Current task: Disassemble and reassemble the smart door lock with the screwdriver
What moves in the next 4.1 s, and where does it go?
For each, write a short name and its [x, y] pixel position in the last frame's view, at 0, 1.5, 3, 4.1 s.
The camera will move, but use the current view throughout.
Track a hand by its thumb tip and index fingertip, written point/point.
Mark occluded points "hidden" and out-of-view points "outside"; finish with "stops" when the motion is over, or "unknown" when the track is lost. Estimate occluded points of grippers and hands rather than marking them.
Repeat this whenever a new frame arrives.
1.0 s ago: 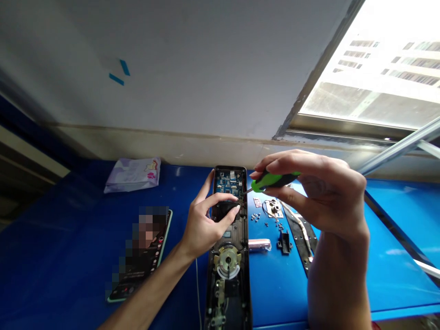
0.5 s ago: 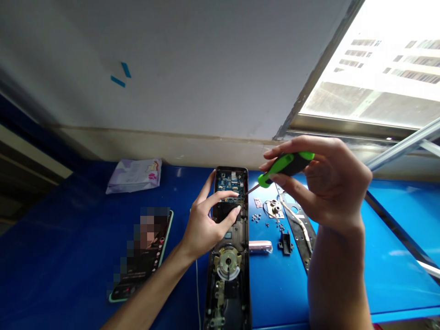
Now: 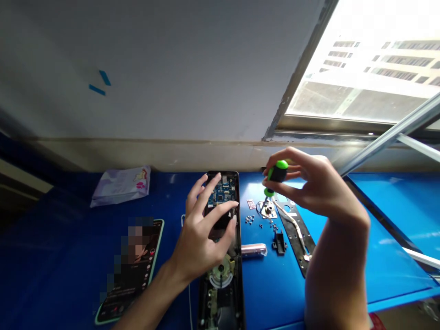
green and black screwdriver: [274, 180] [295, 169] [284, 165] [263, 137]
black smart door lock body: [223, 253] [222, 253] [222, 253] [221, 243]
small screw: hidden [245, 223] [227, 216] hidden
left hand: [230, 216]/[237, 206] [240, 227]/[241, 216] [229, 216]/[234, 215] [220, 203]/[221, 185]
right hand: [265, 186]/[267, 171] [287, 158]/[301, 136] [269, 167]/[294, 134] [247, 161]/[286, 92]

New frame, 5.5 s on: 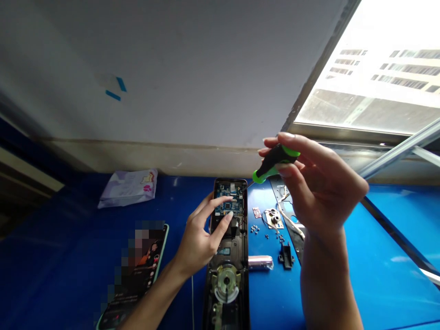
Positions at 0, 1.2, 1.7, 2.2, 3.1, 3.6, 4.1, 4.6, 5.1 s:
green and black screwdriver: [271, 165] [278, 170] [280, 172] [276, 169] [269, 170] [287, 192] [265, 193] [265, 192] [267, 189]
left hand: [230, 213]/[232, 200] [230, 213]/[234, 202] [229, 213]/[233, 203] [229, 213]/[233, 204] [229, 213]/[233, 201] [240, 227]/[250, 219] stops
right hand: [277, 169]/[283, 133] [281, 173]/[294, 141] [276, 171]/[282, 144] [289, 171]/[279, 140] [265, 180]/[266, 153] [280, 198]/[282, 178] [260, 199]/[263, 184] [259, 198]/[261, 183] [262, 193]/[262, 179]

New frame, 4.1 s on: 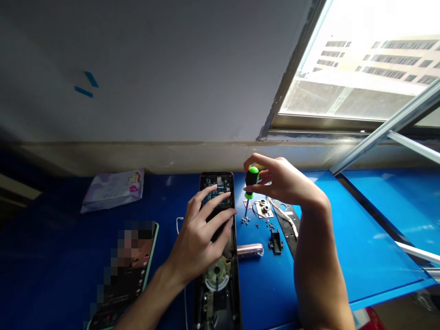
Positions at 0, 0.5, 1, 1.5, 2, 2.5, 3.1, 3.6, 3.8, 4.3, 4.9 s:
green and black screwdriver: [250, 184] [250, 182] [251, 180] [281, 168] [257, 165] [246, 170] [238, 171] [241, 173] [237, 170] [225, 165] [199, 175]
small screw: hidden hidden hidden [239, 228] [210, 225] [201, 227] [203, 226] [204, 226] [203, 223] [174, 216] hidden
left hand: [227, 218]/[238, 211] [226, 218]/[237, 211] [226, 219]/[237, 211] [231, 234]/[229, 214] [217, 225]/[220, 224] [217, 226]/[211, 230] [215, 222]/[214, 226] [215, 223]/[215, 226] [214, 222]/[214, 226] [195, 214]/[202, 198] [201, 214]/[207, 196]
right hand: [245, 190]/[247, 176] [245, 189]/[246, 175] [247, 184]/[246, 171] [271, 168]/[286, 133] [251, 163]/[271, 127] [242, 171]/[259, 131] [232, 177]/[244, 136] [232, 177]/[248, 135] [230, 188]/[242, 127] [219, 185]/[237, 123] [200, 195]/[191, 147]

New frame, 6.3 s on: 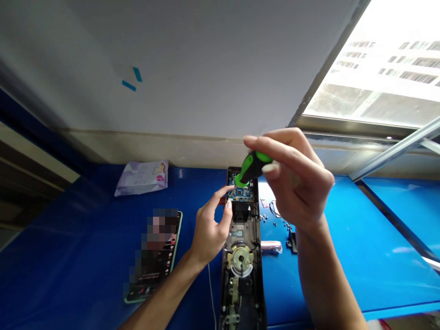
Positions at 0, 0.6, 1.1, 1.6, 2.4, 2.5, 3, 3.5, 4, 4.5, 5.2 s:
green and black screwdriver: [250, 170] [252, 169] [255, 165] [251, 165] [249, 170] [255, 173] [255, 178] [244, 189] [253, 183] [297, 159] [288, 177]
black smart door lock body: [242, 245] [242, 243] [242, 244] [242, 244] [242, 245] [242, 245] [242, 245] [242, 246] [241, 245] [231, 236] [226, 234]
left hand: [229, 203]/[234, 188] [229, 202]/[233, 187] [229, 202]/[233, 187] [229, 202]/[232, 186] [229, 202]/[232, 184] [230, 203]/[231, 185] [230, 204]/[230, 184] [230, 204]/[229, 183] [228, 203]/[228, 183] [221, 193]/[215, 170] [221, 206]/[230, 194]
right hand: [256, 172]/[245, 141] [252, 173]/[250, 145] [259, 167]/[251, 136] [261, 167]/[245, 137] [246, 180]/[239, 146] [243, 181]/[244, 154] [239, 187]/[241, 160] [244, 194]/[223, 178] [243, 188]/[239, 171] [282, 155]/[305, 135] [277, 167]/[291, 160]

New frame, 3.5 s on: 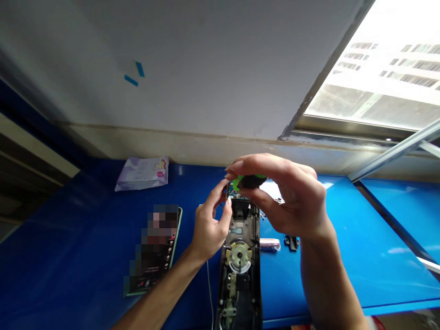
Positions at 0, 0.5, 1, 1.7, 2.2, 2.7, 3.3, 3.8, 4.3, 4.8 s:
green and black screwdriver: [247, 182] [255, 177] [297, 155] [288, 174] [266, 231] [253, 240] [254, 244] stops
black smart door lock body: [241, 242] [240, 242] [230, 233] [225, 231] stops
left hand: [229, 201]/[230, 180] [228, 200]/[229, 180] [222, 190]/[216, 167] [222, 202]/[231, 191] [244, 217]/[254, 213] [245, 218]/[254, 214] [229, 198]/[237, 189] [213, 190]/[216, 183] [221, 199]/[234, 191] [220, 181]/[222, 171]
right hand: [245, 188]/[226, 171] [244, 183]/[241, 165] [284, 151]/[307, 132] [277, 164]/[292, 158] [264, 231]/[274, 239] [252, 237]/[253, 237] [253, 201]/[260, 209] [233, 182]/[238, 187] [234, 187]/[220, 175] [227, 177]/[219, 180]

